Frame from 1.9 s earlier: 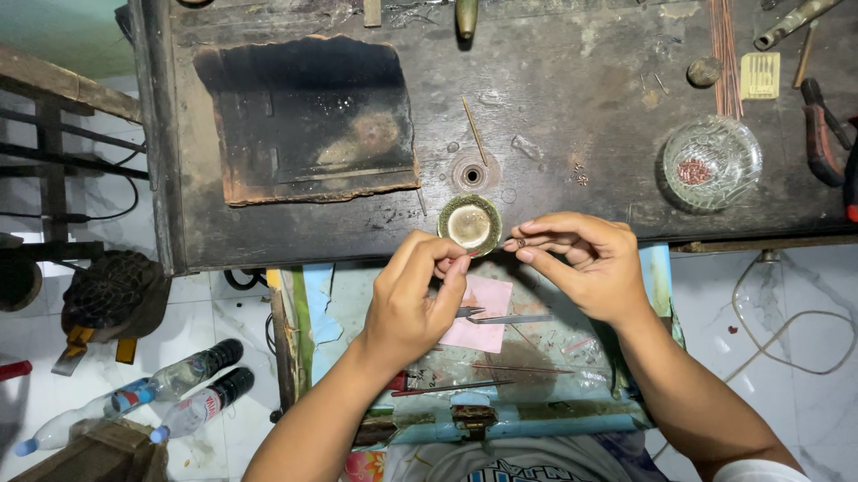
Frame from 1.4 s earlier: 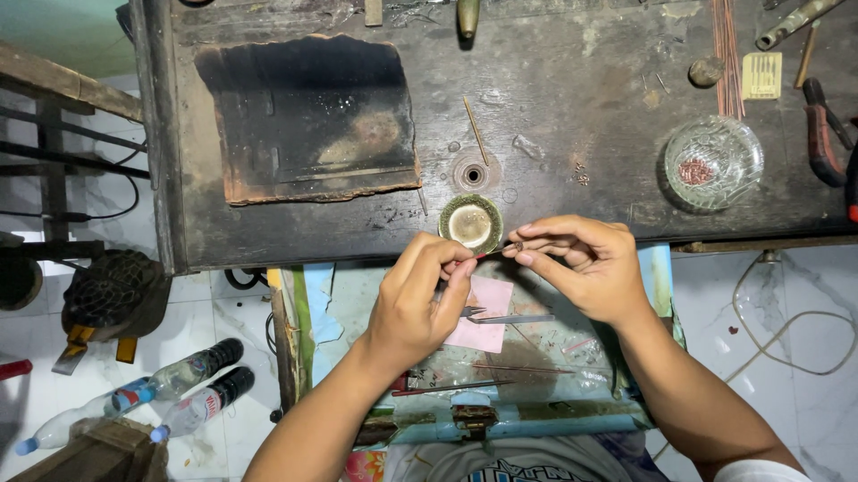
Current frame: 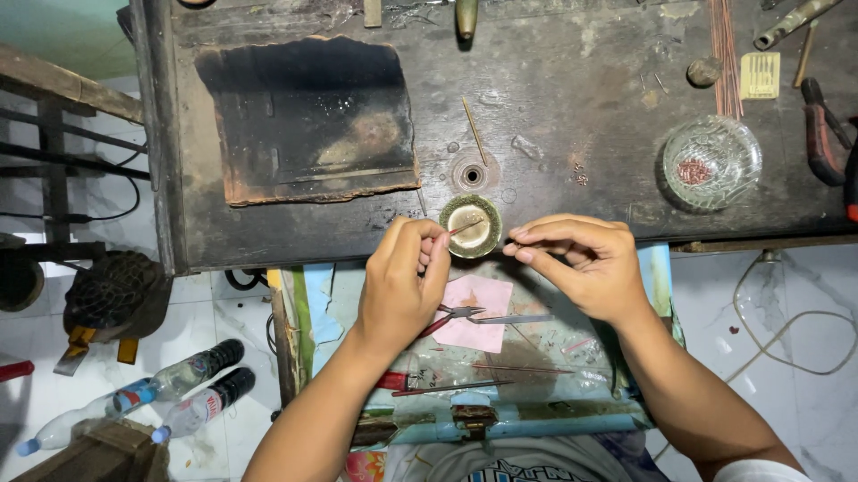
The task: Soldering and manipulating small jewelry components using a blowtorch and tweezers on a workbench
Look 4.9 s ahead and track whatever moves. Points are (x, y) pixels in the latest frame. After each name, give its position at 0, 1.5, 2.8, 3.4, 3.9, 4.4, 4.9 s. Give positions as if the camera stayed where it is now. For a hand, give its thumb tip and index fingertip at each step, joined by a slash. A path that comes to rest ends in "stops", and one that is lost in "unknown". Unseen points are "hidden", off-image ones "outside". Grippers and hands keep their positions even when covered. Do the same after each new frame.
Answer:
thin red applicator stick: (461, 229) (482, 254) (485, 254) (485, 254) (483, 254) (458, 228) (462, 231)
left hand: (443, 236)/(442, 239) (464, 262)/(466, 260) (465, 264)/(468, 259) (467, 265)/(469, 259) (466, 266)/(468, 259) (444, 235)/(440, 237) (447, 238)/(445, 239)

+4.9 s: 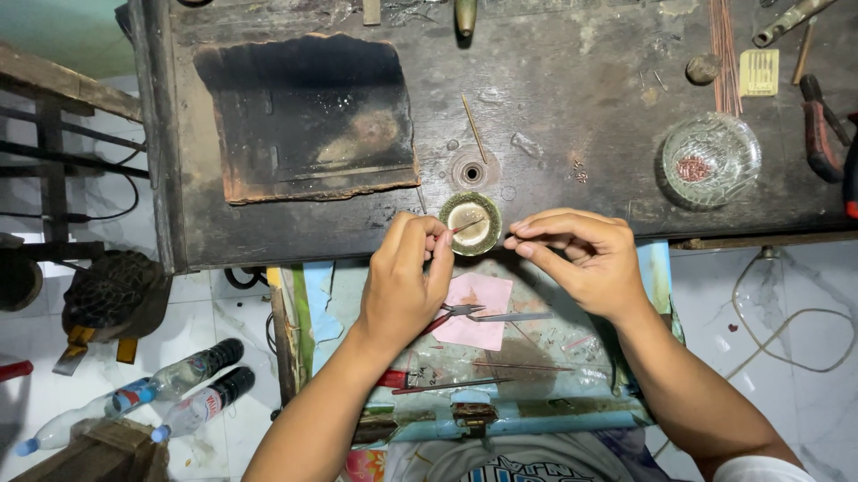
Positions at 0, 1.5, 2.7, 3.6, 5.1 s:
thin red applicator stick: (463, 228) (482, 251) (485, 251) (486, 252) (464, 234)
left hand: (447, 235)/(446, 236) (464, 257)/(465, 254) (466, 259)/(467, 255) (466, 260)/(469, 256) (442, 241)/(446, 239)

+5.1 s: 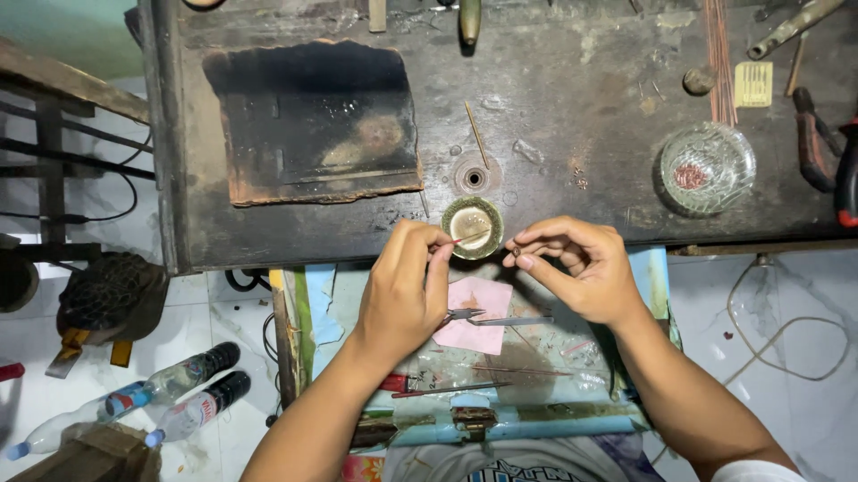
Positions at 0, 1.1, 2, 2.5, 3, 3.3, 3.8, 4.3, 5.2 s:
small metal jewelry piece: (516, 250) (370, 131) hidden hidden hidden hidden hidden hidden hidden
light blue lined drawer: (476, 356) (476, 356) (476, 341) (475, 314) (474, 296) (470, 295) (478, 298) stops
long metal blowtorch: hidden hidden hidden hidden hidden hidden outside (200, 363) (485, 263)
red lighter: (398, 383) (398, 383) (398, 383) (398, 383) (398, 383) (398, 383) (398, 383) (398, 383) (391, 289)
left hand: (445, 245)/(449, 242) (431, 278)/(443, 271) (459, 427)/(473, 390) (441, 387)/(428, 392) (19, 219)/(29, 233) (149, 127)/(148, 121) (23, 286)/(34, 266) (283, 383)/(292, 369) (385, 294)/(389, 297)
right hand: (520, 260)/(519, 242) (387, 139)/(389, 130) (680, 356)/(697, 332) (669, 312)/(714, 302) (510, 311)/(522, 312) (507, 316)/(520, 310) (486, 347)/(486, 338) (328, 438)/(317, 353) (480, 341)/(467, 309)

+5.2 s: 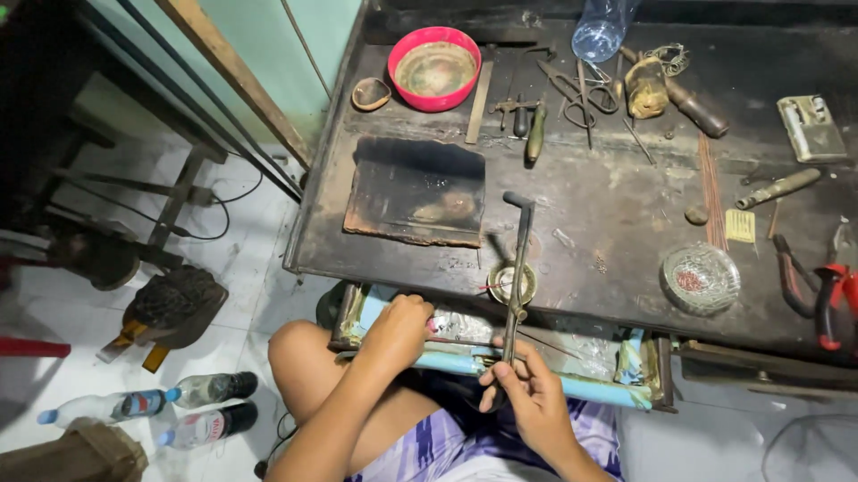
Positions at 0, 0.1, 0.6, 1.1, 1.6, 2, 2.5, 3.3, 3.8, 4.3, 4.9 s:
long metal blowtorch: (515, 305) (510, 305) (492, 316) (489, 316) (481, 317) (482, 309) (441, 289) (430, 286) stops
red lighter: (430, 324) (438, 328) (454, 254) (472, 252) (462, 251) (455, 285) (445, 331) stops
left hand: (424, 328)/(427, 331) (444, 338)/(438, 331) (446, 220)/(466, 257) (470, 224)/(482, 252) (456, 230)/(470, 252) (463, 278)/(460, 308) (433, 321)/(427, 292) (422, 327)/(418, 298) stops
right hand: (500, 366)/(494, 341) (499, 373)/(518, 320) (481, 393)/(509, 334) (473, 389)/(507, 329) (464, 390)/(495, 329) (462, 380)/(494, 319) (440, 376)/(449, 303) (494, 357)/(479, 342) stops

